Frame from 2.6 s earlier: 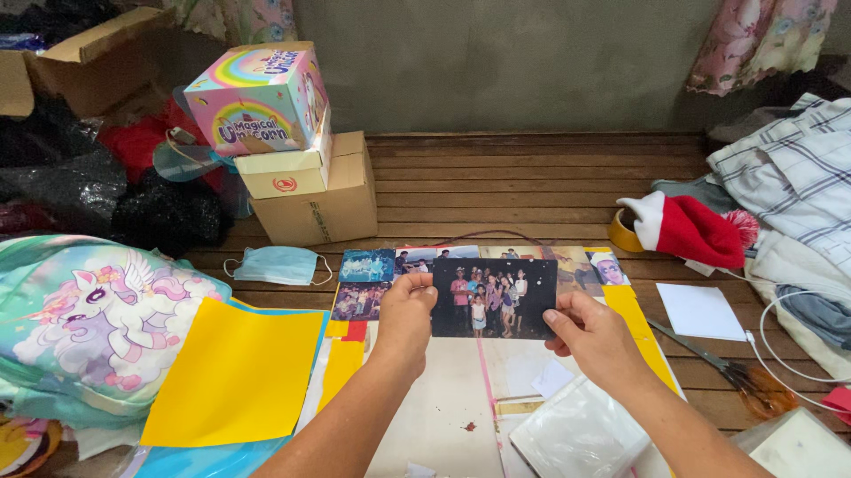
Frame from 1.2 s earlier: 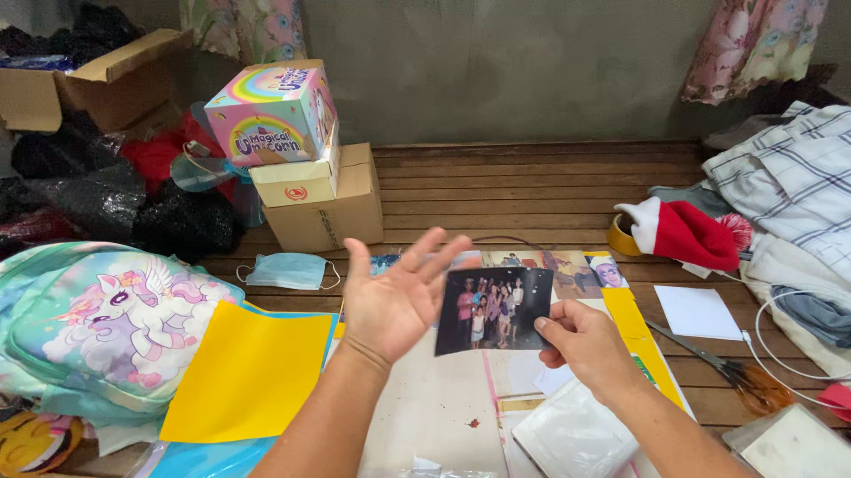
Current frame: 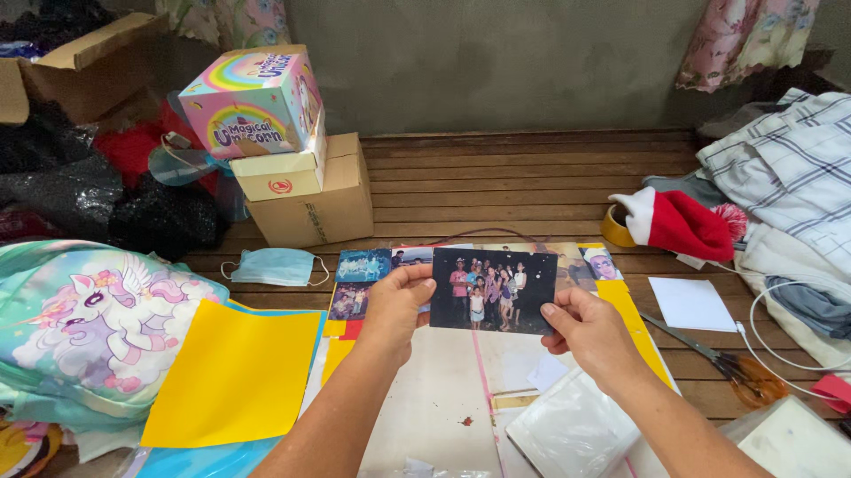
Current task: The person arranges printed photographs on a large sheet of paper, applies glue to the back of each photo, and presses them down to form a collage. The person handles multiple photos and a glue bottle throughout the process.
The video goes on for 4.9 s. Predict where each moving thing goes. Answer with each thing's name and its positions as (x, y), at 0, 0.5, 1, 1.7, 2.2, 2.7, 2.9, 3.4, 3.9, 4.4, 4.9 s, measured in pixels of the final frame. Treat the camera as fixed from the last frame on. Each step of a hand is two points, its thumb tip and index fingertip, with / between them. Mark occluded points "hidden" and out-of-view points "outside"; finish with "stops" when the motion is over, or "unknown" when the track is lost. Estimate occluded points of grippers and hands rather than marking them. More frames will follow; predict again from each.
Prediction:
dark group photograph: (493, 291) (490, 290) (490, 291) (500, 299) (474, 280) (489, 287) (489, 287) (479, 303) (490, 307) (549, 358) (561, 377)
white glue bottle with blue tip: (635, 376) (635, 376) (635, 376) (635, 376) (635, 376) (635, 376) (635, 376) (635, 376) (627, 373) (646, 263) (593, 301)
left hand: (432, 283)/(437, 273) (430, 280)/(435, 271) (431, 282)/(433, 271) (452, 294)/(456, 279) (419, 276)/(419, 263) (437, 283)/(418, 265) (513, 310)/(470, 274) (443, 291)/(448, 287) (453, 300)/(453, 283) (504, 338)/(502, 314) (512, 340)/(524, 329)
right hand: (545, 307)/(545, 314) (553, 309)/(543, 310) (553, 307)/(545, 307) (471, 357)/(499, 277) (544, 323)/(546, 256) (531, 307)/(525, 298) (520, 316)/(514, 294) (583, 330)/(592, 308) (618, 380)/(636, 360) (614, 260)/(622, 236) (553, 293)/(566, 263)

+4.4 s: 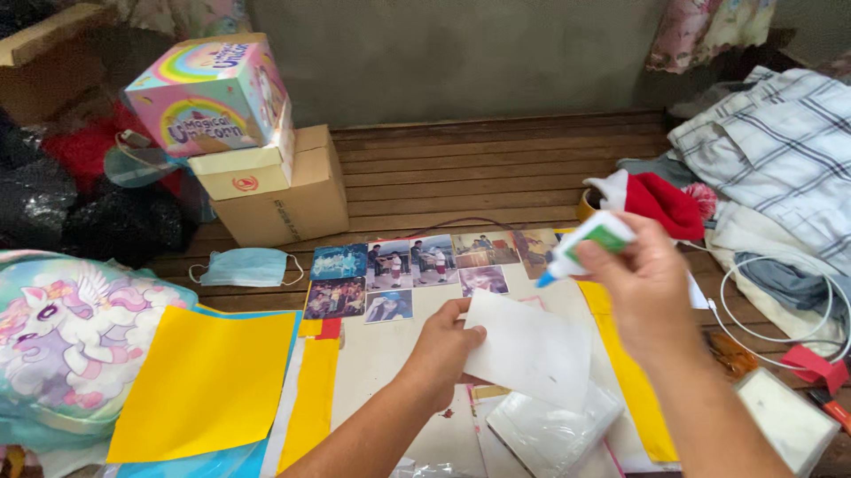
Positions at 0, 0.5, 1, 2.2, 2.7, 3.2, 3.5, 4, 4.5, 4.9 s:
dark group photograph: (528, 348) (540, 366) (539, 371) (534, 365) (536, 359) (538, 364) stops
white glue bottle with blue tip: (590, 246) (530, 278) (523, 278) (502, 294) (524, 278) (519, 278) (518, 279) (517, 279) (528, 274) (534, 273)
left hand: (482, 329)/(481, 305) (491, 331)/(503, 319) (493, 332)/(506, 324) (487, 322)/(499, 306) (485, 322)/(495, 305) (490, 325)/(500, 306) (490, 324)/(499, 305) (491, 324)/(499, 305) (486, 321)/(498, 307) (491, 324)/(503, 312)
right hand: (588, 248)/(596, 224) (529, 283)/(541, 252) (527, 284)/(537, 250) (509, 297)/(518, 271) (534, 282)/(546, 251) (533, 278)/(545, 251) (534, 279)/(544, 251) (532, 280)/(543, 254) (547, 270)/(556, 248) (555, 259)/(560, 242)

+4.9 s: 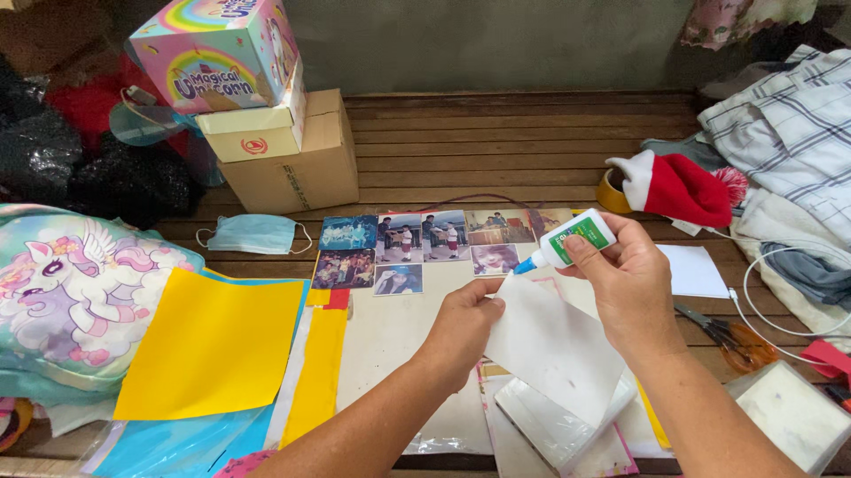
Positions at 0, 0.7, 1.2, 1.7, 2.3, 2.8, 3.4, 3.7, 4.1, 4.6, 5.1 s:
dark group photograph: (553, 345) (553, 349) (506, 285) (492, 276) (491, 276) (491, 276) (493, 277) (490, 275) (476, 272) (463, 281) (468, 294)
white glue bottle with blue tip: (570, 242) (568, 245) (623, 226) (622, 222) (617, 222) (627, 220) (622, 220) (626, 219) (637, 307) (752, 339) (726, 329)
left hand: (503, 303)/(515, 290) (504, 304)/(514, 294) (447, 260)/(455, 248) (431, 249)/(440, 235) (431, 250)/(440, 237) (430, 250)/(438, 235) (432, 251)/(441, 237) (430, 250)/(437, 234) (422, 247)/(423, 241) (418, 253)/(420, 245) (424, 271)/(423, 263)
right hand: (575, 236)/(580, 219) (571, 238)/(575, 221) (631, 216)/(636, 203) (625, 217)/(639, 197) (616, 222)/(632, 199) (628, 218)/(644, 197) (623, 218)/(639, 196) (636, 216)/(644, 199) (632, 291)/(629, 293) (755, 322)/(758, 324) (730, 312)/(759, 317)

